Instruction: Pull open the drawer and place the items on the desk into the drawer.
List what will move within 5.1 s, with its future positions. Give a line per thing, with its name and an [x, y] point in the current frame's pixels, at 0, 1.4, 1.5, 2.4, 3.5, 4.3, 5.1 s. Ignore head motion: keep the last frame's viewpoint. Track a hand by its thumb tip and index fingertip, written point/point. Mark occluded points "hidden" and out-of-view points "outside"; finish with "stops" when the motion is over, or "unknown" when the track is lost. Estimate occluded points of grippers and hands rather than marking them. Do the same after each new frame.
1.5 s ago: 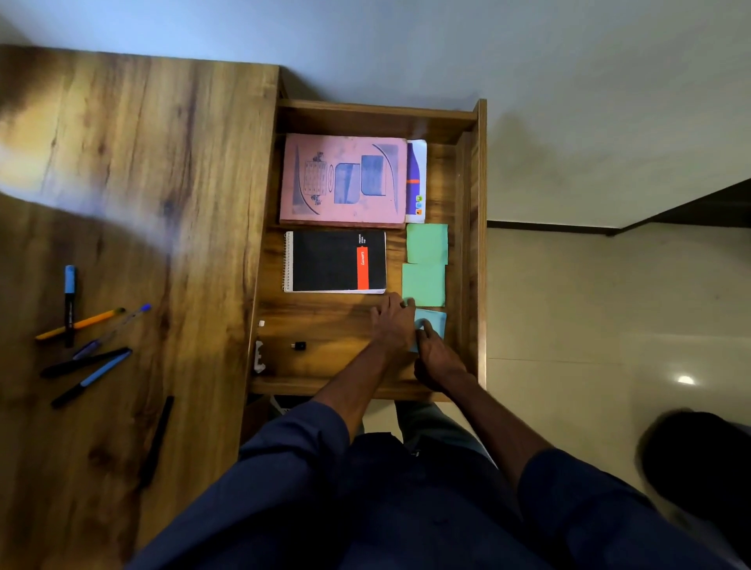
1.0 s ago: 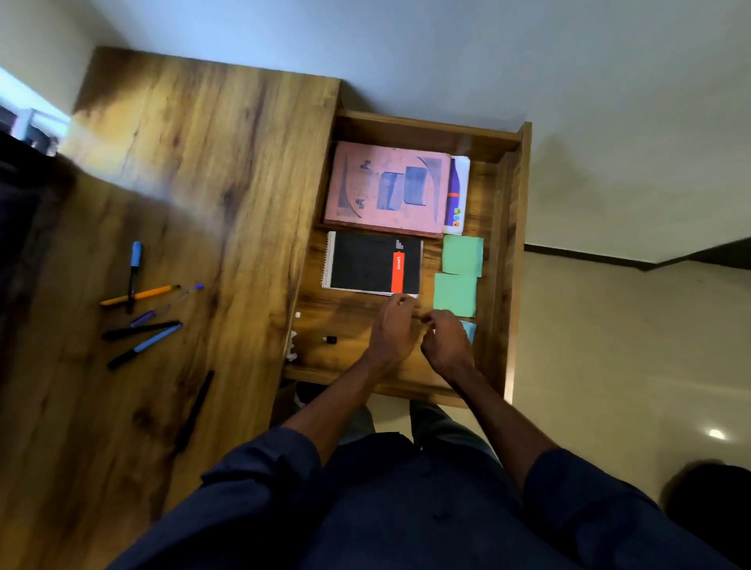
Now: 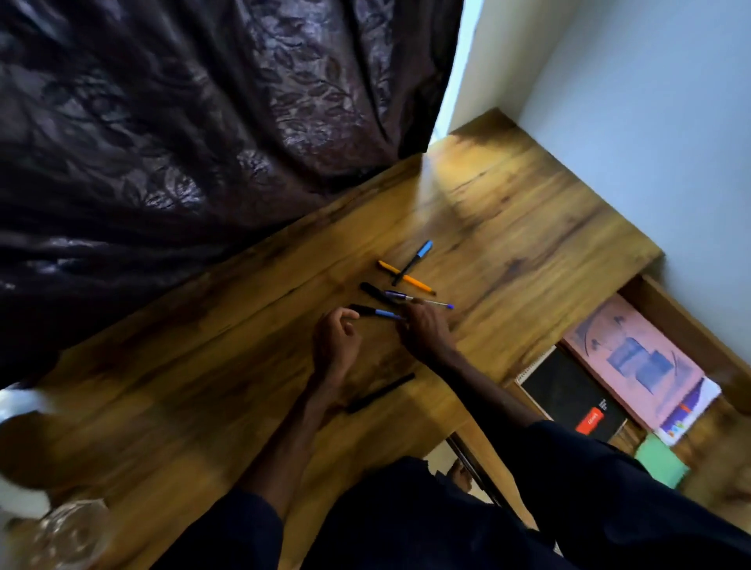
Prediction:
blue pen with black cap: [378, 313] [359, 364] [371, 369] [538, 460] [534, 452] [543, 447] [535, 455]
black pen: [381, 393] [393, 368] [407, 362] [572, 458] [564, 466] [566, 473] [543, 441]
left hand: [347, 328]/[358, 317] [354, 335]/[361, 341] [368, 339]/[374, 349] [540, 439]/[528, 443] [529, 426]/[514, 414] [536, 442]/[538, 429] [516, 426]/[517, 418]
right hand: [404, 322]/[397, 310] [412, 380]/[412, 374] [419, 380]/[421, 377] [571, 457]/[570, 453] [568, 464]/[564, 458] [569, 471]/[565, 466] [551, 454]/[550, 451]

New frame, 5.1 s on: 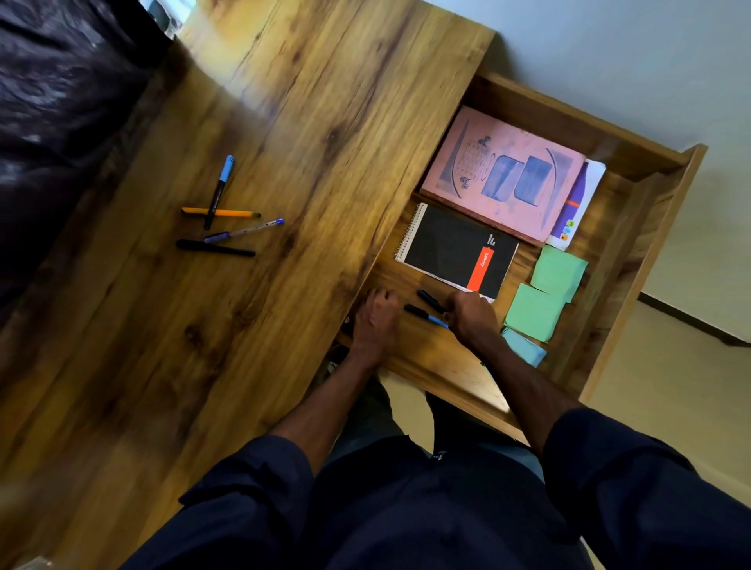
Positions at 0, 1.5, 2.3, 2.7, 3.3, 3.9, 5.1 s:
black pen: [216, 248] [216, 249] [169, 268] [163, 269] [325, 265] [418, 327] [431, 333]
black pen with blue cap: [218, 192] [218, 192] [218, 192] [220, 190] [374, 239] [455, 302] [443, 306]
left hand: [399, 308]/[400, 299] [185, 303]/[190, 291] [136, 246]/[154, 252] [125, 247]/[148, 252] [310, 241]/[312, 249] [418, 307]/[412, 315] [424, 323]/[404, 319]
right hand: [448, 315]/[447, 312] [240, 266]/[248, 255] [206, 191]/[234, 212] [207, 184]/[230, 190] [370, 229]/[375, 223] [458, 307]/[455, 305] [450, 308]/[447, 308]

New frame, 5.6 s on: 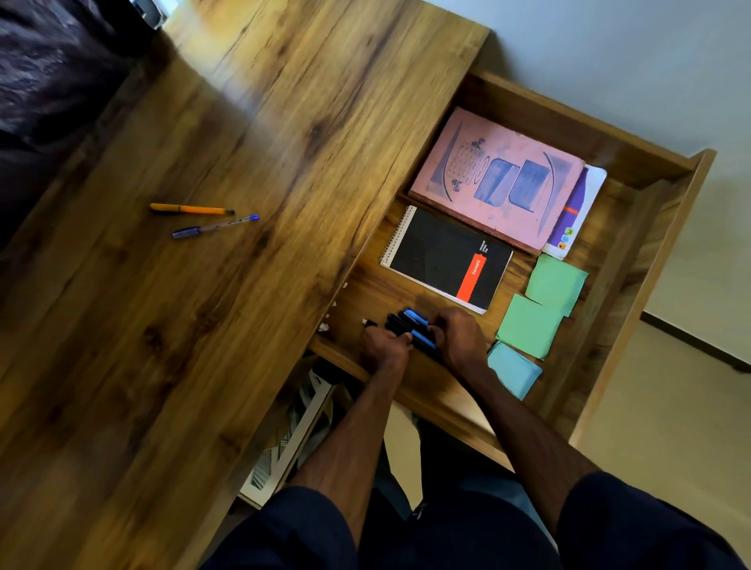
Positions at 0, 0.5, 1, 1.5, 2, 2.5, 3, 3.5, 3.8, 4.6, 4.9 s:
orange pen: [192, 209] [192, 209] [192, 209] [192, 209] [185, 207] [226, 192] [336, 196] [445, 263] [464, 303] [442, 313] [444, 315]
clear pen with blue cap: [216, 227] [216, 227] [216, 227] [216, 227] [216, 227] [226, 226] [294, 228] [414, 262] [409, 278] [406, 293] [413, 303]
left hand: [408, 337]/[397, 335] [408, 339]/[390, 334] [405, 333]/[396, 327] [285, 265]/[283, 261] [168, 249]/[165, 244] [190, 242]/[184, 229] [263, 224]/[259, 215] [397, 231]/[396, 227] [389, 250]/[389, 246] [388, 264]/[386, 260] [398, 274]/[397, 276]
right hand: [433, 326]/[432, 326] [432, 325]/[432, 325] [425, 321]/[427, 318] [301, 260]/[301, 253] [189, 206]/[189, 199] [233, 207]/[224, 195] [335, 218]/[330, 204] [453, 281]/[449, 276] [472, 326]/[466, 323] [458, 325]/[453, 331] [460, 329]/[459, 322]

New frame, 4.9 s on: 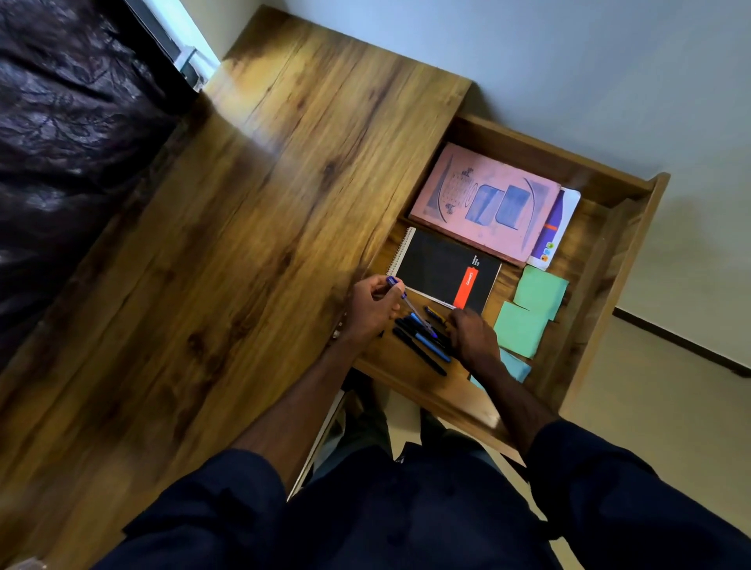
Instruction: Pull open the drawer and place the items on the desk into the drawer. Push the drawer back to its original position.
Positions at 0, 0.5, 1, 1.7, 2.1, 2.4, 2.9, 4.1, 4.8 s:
clear pen with blue cap: [413, 309] [411, 320] [407, 324] [450, 323] [448, 319] [447, 320] [456, 323] stops
left hand: [399, 284]/[398, 286] [401, 302]/[399, 302] [399, 307]/[396, 306] [409, 330]/[407, 324] [400, 334]/[398, 327] [395, 335]/[396, 329] [393, 349]/[395, 343] [602, 362]/[594, 374] [555, 381]/[550, 359]
right hand: [456, 333]/[455, 326] [450, 336]/[447, 334] [449, 320]/[444, 325] [455, 326]/[454, 324] [455, 325]/[454, 325] [453, 326]/[452, 324] [471, 327]/[469, 323] [628, 297]/[612, 304] [597, 267]/[580, 274]

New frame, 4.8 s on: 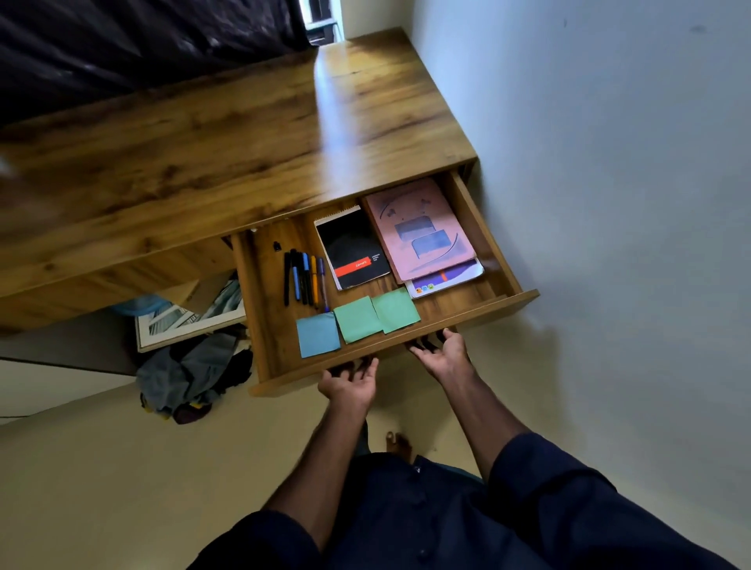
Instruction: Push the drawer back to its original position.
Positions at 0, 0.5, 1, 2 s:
wooden drawer: [375, 276] [375, 276] [350, 214] [339, 195]
left hand: [330, 366]/[352, 362] [304, 297]/[314, 295] [288, 235]/[300, 239] [300, 201]/[310, 204]
right hand: [441, 332]/[435, 336] [410, 263]/[404, 268] [388, 207]/[385, 222] [353, 184]/[349, 186]

